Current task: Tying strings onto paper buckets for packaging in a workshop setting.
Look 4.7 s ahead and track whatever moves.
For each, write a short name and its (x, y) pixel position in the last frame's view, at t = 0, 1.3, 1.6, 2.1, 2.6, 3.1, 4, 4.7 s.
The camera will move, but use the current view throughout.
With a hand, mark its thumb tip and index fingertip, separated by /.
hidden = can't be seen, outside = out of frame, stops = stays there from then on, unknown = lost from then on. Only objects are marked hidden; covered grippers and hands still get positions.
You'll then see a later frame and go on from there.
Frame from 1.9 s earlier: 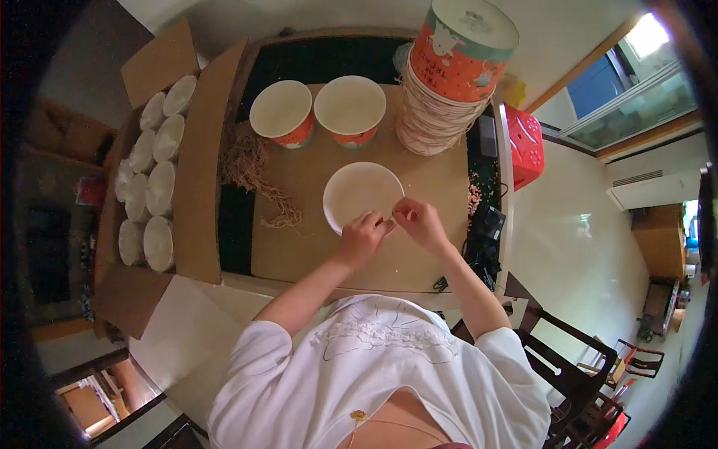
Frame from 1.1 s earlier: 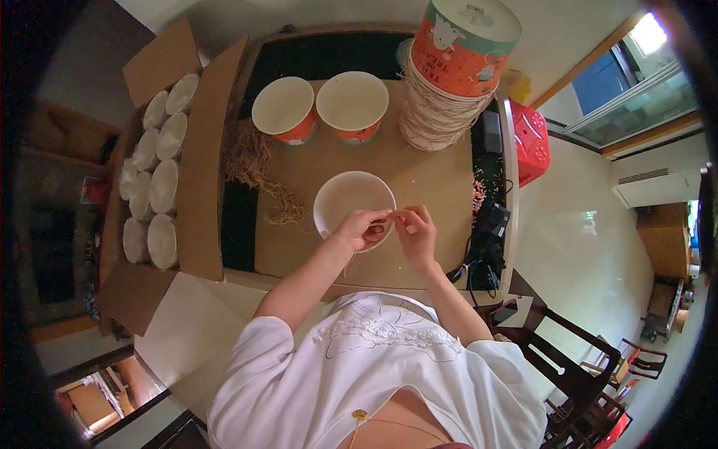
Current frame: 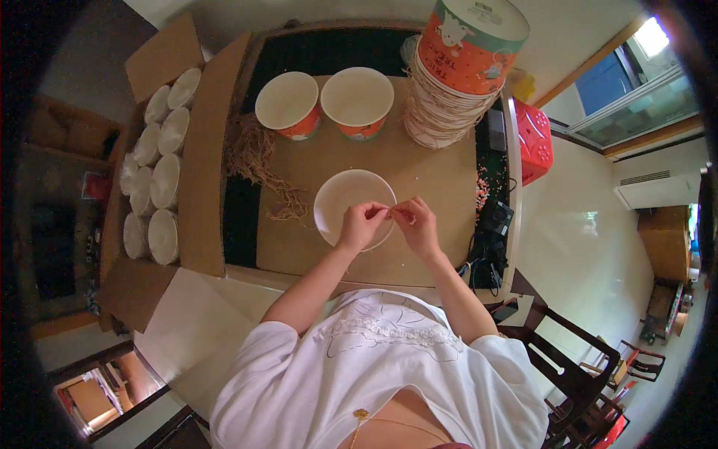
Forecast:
orange paper bucket with white inside: (355, 208) (351, 212) (355, 209) (354, 210) (353, 208) (354, 210) (396, 198) (409, 198)
piece of twine string: (387, 213) (381, 213) (382, 215) (380, 214) (382, 211) (396, 232) (376, 243) (398, 254)
left hand: (386, 209)/(389, 208) (380, 213)/(382, 211) (377, 215)/(379, 215) (375, 211)/(377, 214) (377, 210)/(375, 210) (394, 246)/(390, 245) (372, 250)/(370, 248) (396, 270)/(398, 269)
right hand: (395, 213)/(396, 211) (391, 218)/(391, 214) (392, 219)/(392, 215) (390, 218)/(390, 216) (390, 217)/(389, 213) (399, 220)/(399, 216) (402, 159)/(402, 162) (418, 249)/(413, 256)

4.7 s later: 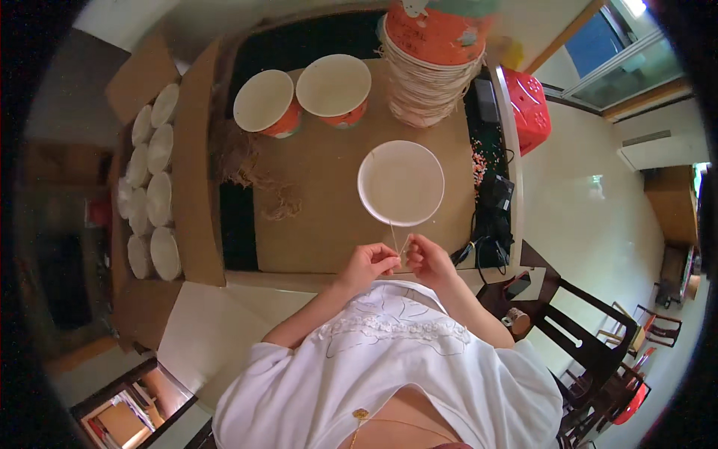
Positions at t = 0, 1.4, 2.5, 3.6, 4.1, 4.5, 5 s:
orange paper bucket with white inside: (401, 183) (393, 190) (370, 182) (374, 182) (371, 187) (371, 189) (366, 184)
piece of twine string: (396, 242) (478, 224) (392, 203) (399, 206) (400, 217) (404, 224) (405, 211)
left hand: (395, 259)/(397, 258) (422, 239)/(423, 231) (398, 212)/(399, 201) (403, 215)/(408, 202) (395, 218)/(394, 215) (403, 220)/(396, 225) (402, 211)/(402, 203)
right hand: (416, 235)/(411, 242) (523, 220)/(517, 217) (403, 207)/(403, 207) (416, 201)/(406, 200) (411, 225)/(408, 227) (408, 230)/(407, 228) (414, 214)/(416, 212)

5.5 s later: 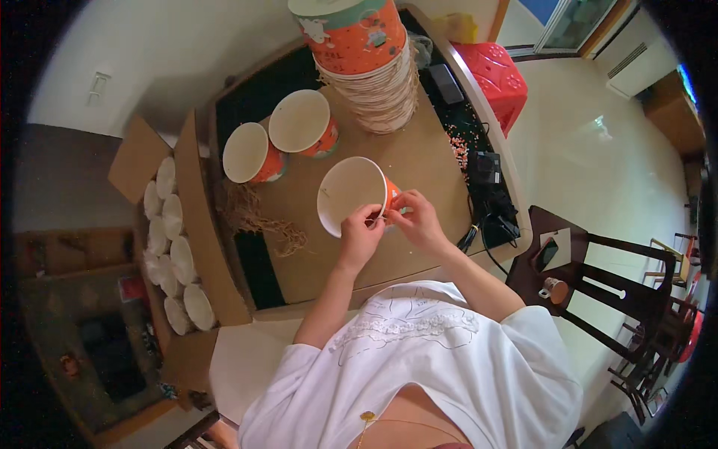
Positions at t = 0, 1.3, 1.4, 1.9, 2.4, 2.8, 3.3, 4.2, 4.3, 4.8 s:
piece of twine string: (379, 217) (383, 209) (383, 206) (374, 201) (368, 224) (332, 229) (361, 226) (372, 210) stops
left hand: (381, 219)/(383, 209) (391, 212)/(384, 208) (394, 209)/(389, 210) (376, 201)/(377, 201) (375, 236)/(373, 230) (365, 259)/(362, 258) (403, 228)/(402, 222) (382, 210)/(383, 212) (382, 209)/(383, 211) (375, 208)/(370, 208)
right hand: (390, 212)/(394, 210) (389, 204)/(389, 200) (388, 204)/(387, 201) (384, 206)/(384, 198) (389, 201)/(391, 198) (384, 206)/(385, 203) (382, 212)/(383, 206) stops

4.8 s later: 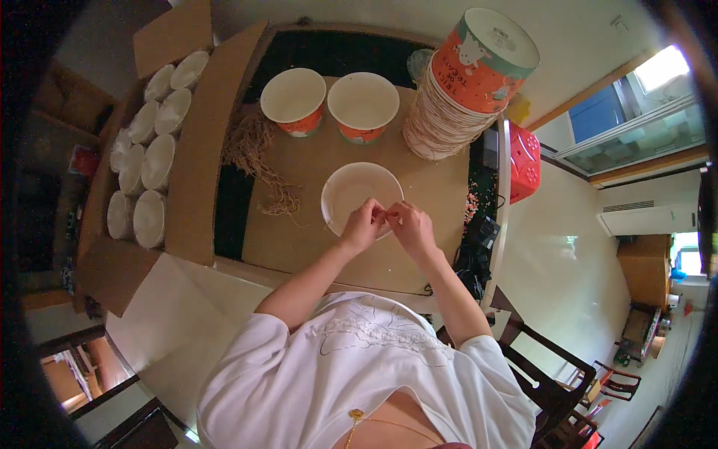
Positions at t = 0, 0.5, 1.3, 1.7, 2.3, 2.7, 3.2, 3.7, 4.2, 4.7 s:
piece of twine string: (384, 214) (387, 229) (384, 224) (388, 212) (382, 214) stops
left hand: (384, 215)/(380, 213) (383, 236)/(380, 230) (376, 227)/(385, 222) (388, 214)/(385, 215) (380, 210)/(379, 217) (375, 217)/(378, 217) stops

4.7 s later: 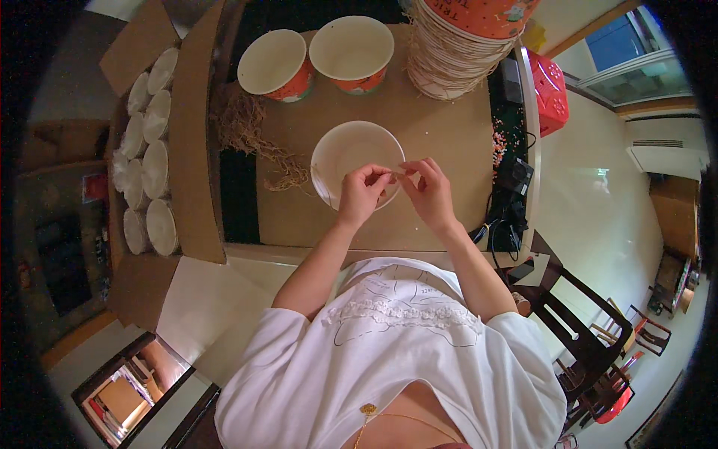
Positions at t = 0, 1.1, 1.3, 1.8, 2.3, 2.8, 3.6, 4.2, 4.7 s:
piece of twine string: (395, 173) (398, 173) (396, 171) (388, 168) (390, 162) (389, 161) (386, 161) (386, 160) (393, 162)
left hand: (389, 175)/(392, 174) (393, 179)/(390, 177) (388, 176)/(385, 173) (382, 164)/(383, 166) (376, 163)/(377, 165) (379, 173)/(382, 171) (384, 179)/(391, 170) (382, 166)/(383, 166) (386, 165)/(393, 157)
right hand: (403, 179)/(405, 172) (403, 176)/(402, 174) (405, 169)/(405, 169) (408, 179)/(405, 177) (408, 171)/(405, 161) (399, 155)/(397, 151) (382, 152)/(383, 148) (393, 163)/(391, 158) (398, 168)/(398, 162)

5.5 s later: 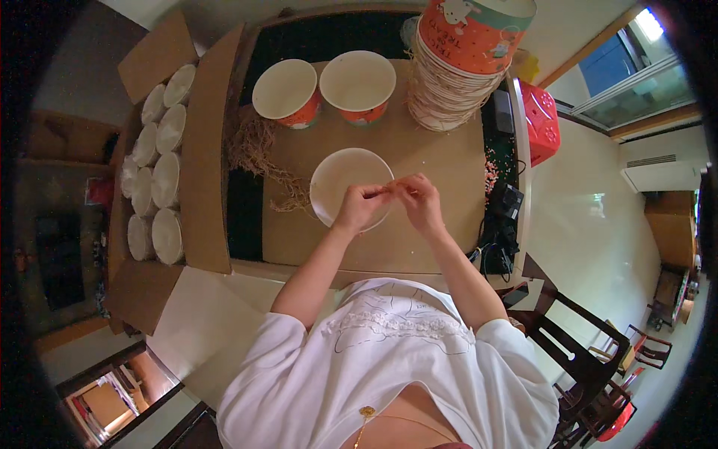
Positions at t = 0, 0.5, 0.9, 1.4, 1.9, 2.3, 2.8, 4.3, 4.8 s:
piece of twine string: (390, 187) (394, 185) (391, 192) (383, 192) (375, 189) (378, 189) stops
left hand: (390, 196)/(392, 192) (386, 197)/(390, 191) (391, 196)/(391, 190) (378, 189)/(377, 189) (364, 179)/(364, 178) (379, 196)/(375, 182) (376, 190)/(373, 187) (370, 193)/(367, 190) (372, 188)/(371, 184)

